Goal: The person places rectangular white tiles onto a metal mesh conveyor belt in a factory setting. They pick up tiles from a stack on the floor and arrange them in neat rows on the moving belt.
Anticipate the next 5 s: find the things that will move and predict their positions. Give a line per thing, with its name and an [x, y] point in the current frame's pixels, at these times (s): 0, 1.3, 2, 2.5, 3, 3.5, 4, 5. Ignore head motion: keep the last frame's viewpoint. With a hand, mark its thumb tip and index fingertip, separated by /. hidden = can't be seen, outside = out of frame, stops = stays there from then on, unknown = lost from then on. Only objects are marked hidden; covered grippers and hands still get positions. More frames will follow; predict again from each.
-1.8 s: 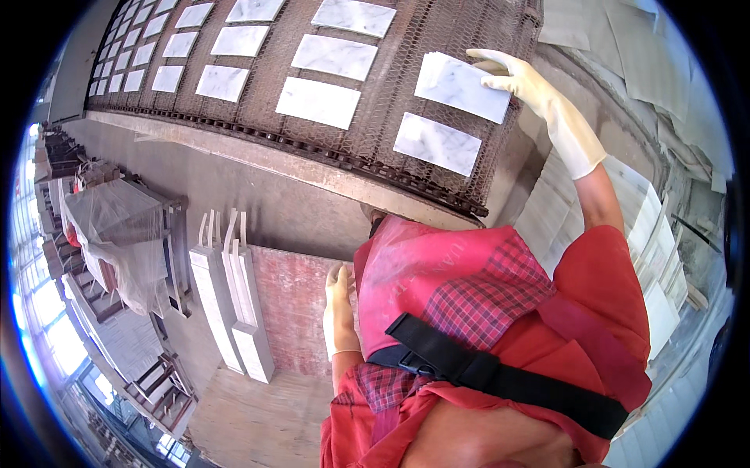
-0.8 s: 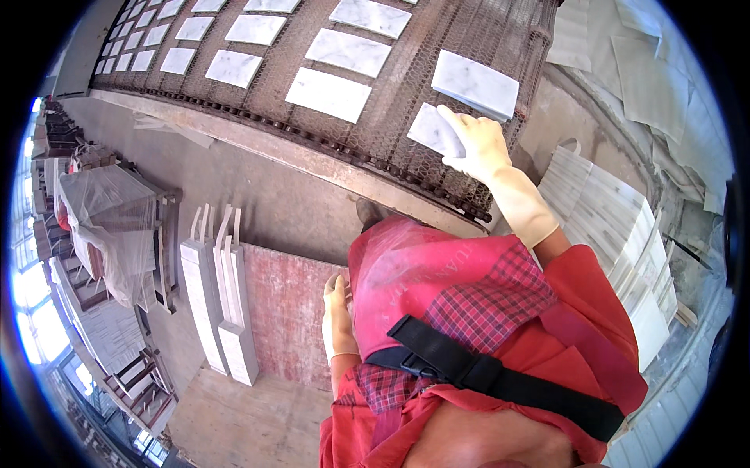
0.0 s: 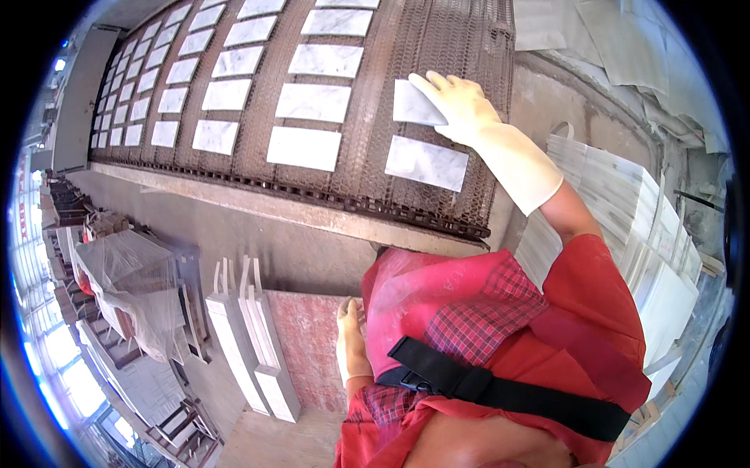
white marble tile: hidden hidden [436, 38] [441, 13] [453, 13] stops
white marble tile: hidden hidden hidden hidden hidden hidden [429, 112] outside
left hand: [352, 301]/[352, 297] [363, 313]/[358, 312] [365, 312]/[360, 310] [370, 310]/[365, 310] [369, 300]/[363, 298] [369, 300]/[363, 298] [368, 297]/[360, 295] [361, 309]/[354, 309]
right hand: [443, 128]/[414, 78] [442, 91]/[420, 44] [449, 56]/[432, 16] [452, 28]/outside [447, 146]/[427, 95] [435, 121]/[420, 77] [434, 152]/[420, 113] [462, 2]/outside

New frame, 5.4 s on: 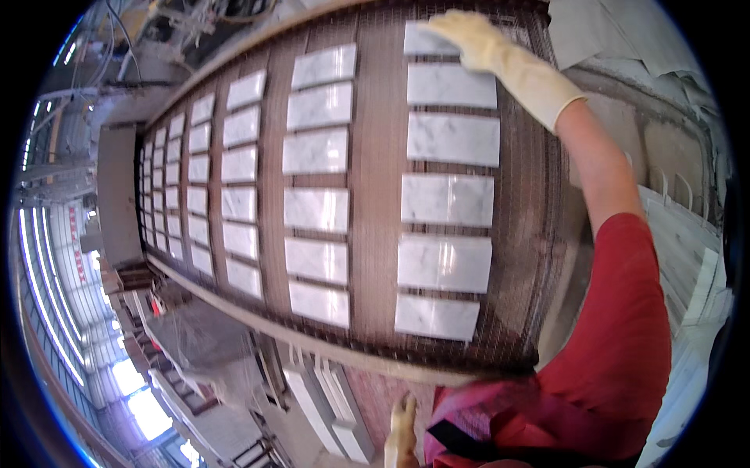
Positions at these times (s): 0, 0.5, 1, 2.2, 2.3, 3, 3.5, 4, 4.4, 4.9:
small stack of white marble tiles: [444, 262] [444, 262] [426, 242] [543, 307] [537, 311] [535, 309] [534, 312] [546, 263] [555, 282] [555, 282]
white marble tile: [431, 39] [431, 49] [432, 63] stops
left hand: [413, 398]/[409, 392] [421, 383]/[418, 375] [429, 387]/[427, 381] [419, 370]/[416, 364] [418, 369]/[416, 363] [422, 364]/[420, 357] [422, 363]/[419, 356] [422, 370]/[418, 364] [427, 369]/[423, 362] [428, 374]/[428, 367]
right hand: [451, 49]/[403, 23] [466, 277]/[438, 234] [456, 253]/[411, 209] [553, 317]/[546, 273] [550, 316]/[539, 278] [545, 316]/[534, 280] [544, 316]/[529, 278] [554, 266]/[536, 225] [572, 254]/[560, 225] [522, 313]/[514, 288]

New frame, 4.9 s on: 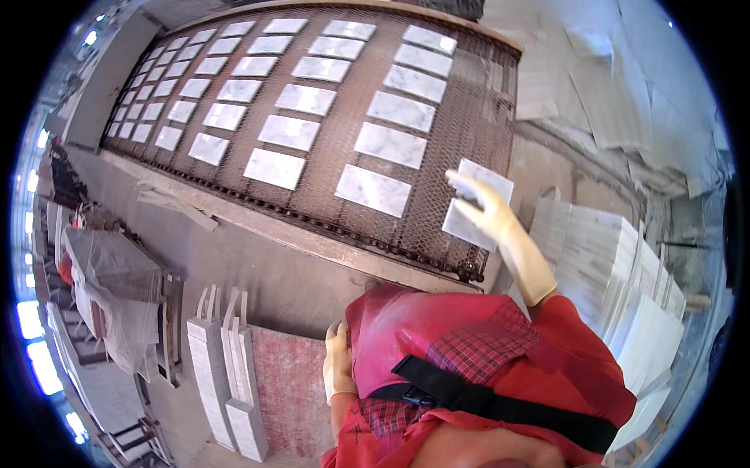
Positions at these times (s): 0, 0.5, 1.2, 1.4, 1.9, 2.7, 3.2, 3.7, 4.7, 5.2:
stack of white marble tiles: hidden hidden hidden hidden hidden hidden hidden [236, 407] [243, 410] [250, 394]
left hand: [342, 322]/[342, 322] [341, 356]/[343, 358] [337, 399]/[341, 394] [345, 400]/[350, 395] [266, 401]/[273, 395] [213, 390]/[217, 385] [230, 398]/[239, 398] [227, 404]/[234, 406] stops
right hand: [457, 204]/[451, 175] [366, 244]/[345, 219] [265, 326]/[242, 320] [247, 346]/[227, 343] [206, 342]/[195, 344] [214, 353]/[210, 355] [228, 394]/[219, 393] [229, 401]/[224, 413] [236, 403]/[241, 415] [250, 394]/[245, 391]

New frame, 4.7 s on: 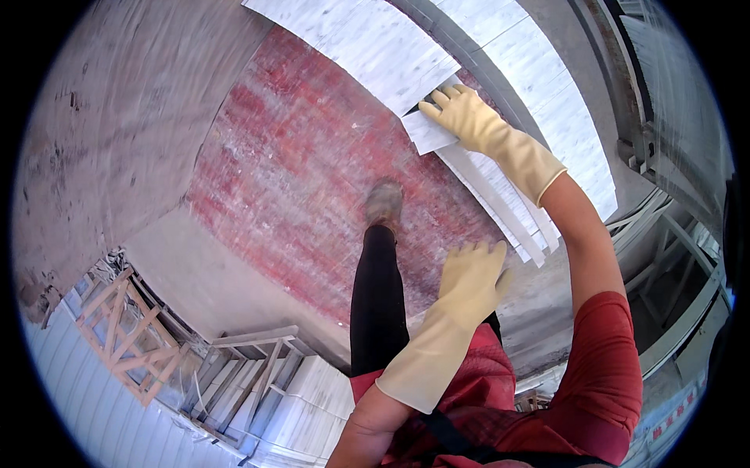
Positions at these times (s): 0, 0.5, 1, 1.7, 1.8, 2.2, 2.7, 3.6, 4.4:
stack of white marble tiles: [431, 126] [457, 212] [522, 334] [556, 388] [550, 398] [521, 429] [510, 449] outside outside
left hand: [505, 271]/[498, 248] [503, 262]/[494, 250] [511, 280]/[507, 260] [553, 363]/[558, 342] [551, 374]/[560, 353] [521, 411]/[539, 393] [507, 434]/[516, 423] [518, 467]/[516, 460] outside/[529, 459]
right hand: [458, 126]/[424, 101] [461, 237]/[468, 194] [520, 361]/[534, 308] [560, 427]/[577, 386] [557, 433]/[572, 395] [522, 459]/[542, 428] outside/[529, 449] outside/[513, 467] outside

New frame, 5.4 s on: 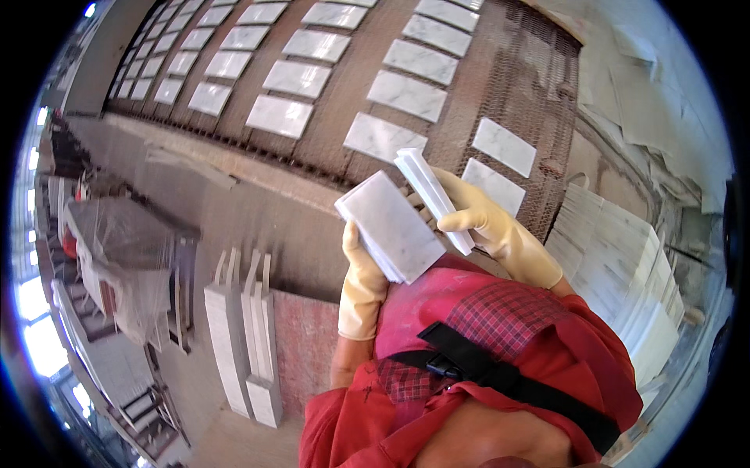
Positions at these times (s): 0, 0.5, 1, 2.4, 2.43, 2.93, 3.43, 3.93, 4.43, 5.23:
stack of white marble tiles: [389, 227] [398, 236] [403, 239] [435, 185] [435, 185] [438, 202] [440, 206] [434, 209] [435, 209] [434, 234]
white marble tile: [434, 199] [507, 102] [507, 106] [517, 85] stops
white marble tile: hidden hidden hidden hidden hidden [517, 105] [514, 57] [517, 34] [526, 39] [526, 39]
left hand: [340, 218]/[390, 189] [358, 216]/[386, 192] [361, 217]/[390, 190] [431, 181]/[422, 171] [430, 180]/[422, 171] [413, 182]/[434, 176] [417, 183]/[438, 188] [409, 188]/[434, 193] [412, 191]/[433, 190] [442, 230]/[427, 203]
right hand: [442, 229]/[411, 171] [514, 137]/[511, 86] [517, 129]/[507, 83] [442, 217]/[455, 151] [445, 216]/[455, 151] [514, 123]/[510, 79] [523, 78]/[512, 38] [527, 55]/[518, 22] [521, 82]/[523, 54] [446, 271]/[449, 200]

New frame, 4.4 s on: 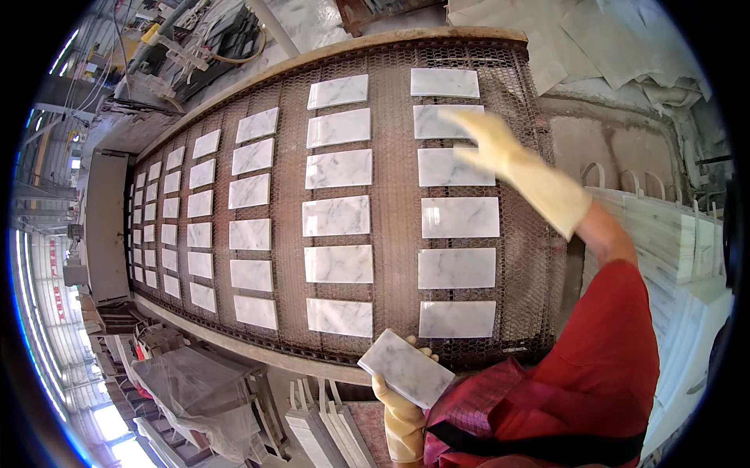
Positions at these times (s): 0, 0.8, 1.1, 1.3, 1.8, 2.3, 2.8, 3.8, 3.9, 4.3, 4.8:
stack of white marble tiles: [405, 369] [412, 390] [400, 405] [399, 406] [395, 410] [394, 408] [400, 411] [410, 409] [410, 410] [416, 388] [434, 357]
white marble tile: hidden hidden hidden hidden [468, 381] [552, 313] [552, 303] [556, 254] [556, 259] [567, 279] [567, 279]
left hand: [370, 373]/[407, 339] [411, 395]/[399, 362] [403, 412]/[386, 382] [402, 414]/[384, 384] [383, 417]/[388, 378] [377, 413]/[384, 380] [382, 414]/[394, 383] [393, 413]/[398, 380] [393, 413]/[397, 381] [416, 386]/[402, 359] [451, 354]/[414, 331]
right hand: [456, 156]/[440, 117] [434, 416]/[418, 354] [430, 423]/[402, 370] [428, 424]/[400, 373] [479, 384]/[470, 330] [568, 318]/[550, 282] [568, 308]/[552, 272] [574, 260]/[554, 224] [569, 267]/[550, 228] [442, 417]/[418, 365] [452, 400]/[428, 342]

